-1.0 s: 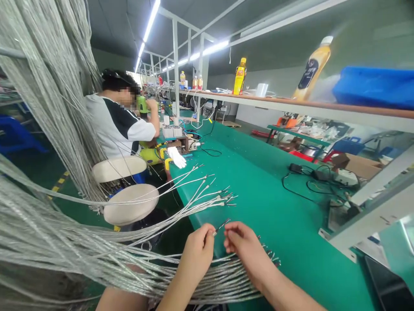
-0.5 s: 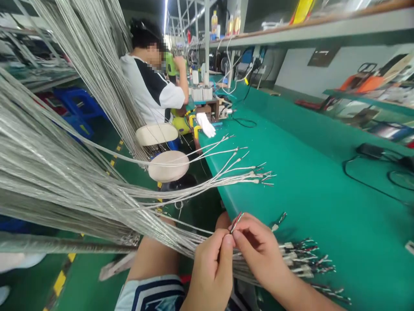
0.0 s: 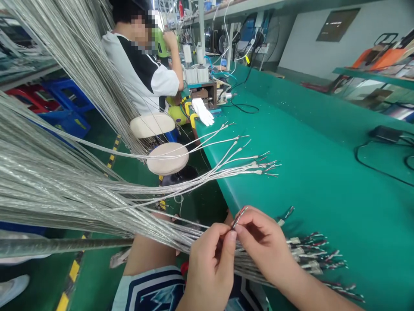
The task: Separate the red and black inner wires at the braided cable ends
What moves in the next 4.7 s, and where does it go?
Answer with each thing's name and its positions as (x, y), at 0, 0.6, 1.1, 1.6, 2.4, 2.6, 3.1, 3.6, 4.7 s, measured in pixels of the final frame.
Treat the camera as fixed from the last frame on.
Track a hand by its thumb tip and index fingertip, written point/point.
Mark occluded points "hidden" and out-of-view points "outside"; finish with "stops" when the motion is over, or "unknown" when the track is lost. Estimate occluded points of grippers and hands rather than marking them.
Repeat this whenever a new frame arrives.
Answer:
braided cable end with exposed inner wires: (236, 220) (235, 227) (243, 228) (242, 227) (241, 233) (229, 231) (239, 228) (239, 225) (243, 225)
left hand: (233, 233)/(236, 241) (234, 242)/(236, 248) (244, 237)/(235, 250) (245, 235)/(234, 245) (245, 244)/(234, 254) (233, 241)/(226, 251) (240, 234)/(235, 243) (241, 231)/(235, 237) (250, 231)/(242, 239)
right hand: (236, 225)/(236, 232) (238, 237)/(242, 239) (246, 239)/(250, 234) (246, 229)/(247, 225) (246, 239)/(246, 233) (257, 214)/(258, 213) (243, 230)/(244, 229) (249, 220)/(251, 225) (253, 226)/(253, 224)

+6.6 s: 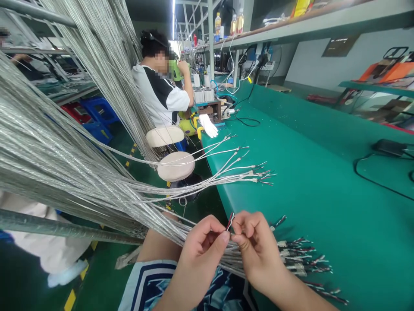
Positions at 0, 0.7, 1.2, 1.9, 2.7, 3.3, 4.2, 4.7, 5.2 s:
braided cable end with exposed inner wires: (229, 225) (213, 220) (228, 226) (225, 224) (230, 227) (232, 233) (210, 235) (219, 230) (224, 228)
left hand: (228, 231)/(226, 242) (211, 227)/(210, 232) (229, 232)/(229, 238) (226, 227)/(226, 233) (226, 228)/(226, 231) (228, 231)/(227, 239) (213, 237)/(208, 246) (219, 234)/(217, 241) (223, 235)/(220, 241)
right hand: (239, 230)/(248, 238) (234, 236)/(230, 228) (234, 226)/(231, 226) (238, 234)/(239, 236) (234, 232)/(237, 237) (240, 227)/(244, 232) (249, 219)/(261, 227) (229, 234)/(227, 228) (249, 216)/(247, 219)

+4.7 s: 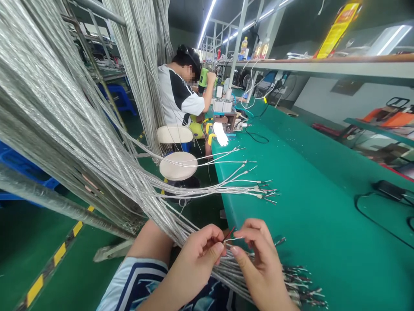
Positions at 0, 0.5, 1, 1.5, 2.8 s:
braided cable end with exposed inner wires: (227, 240) (231, 239) (235, 240) (236, 238) (244, 239)
left hand: (228, 245)/(224, 251) (230, 247)/(226, 252) (232, 248)/(230, 252) (233, 244)/(232, 252) (240, 242)/(238, 246)
right hand: (236, 246)/(236, 240) (259, 232)/(257, 235) (241, 239)/(239, 241) (242, 235)/(243, 243) (243, 239)/(245, 248)

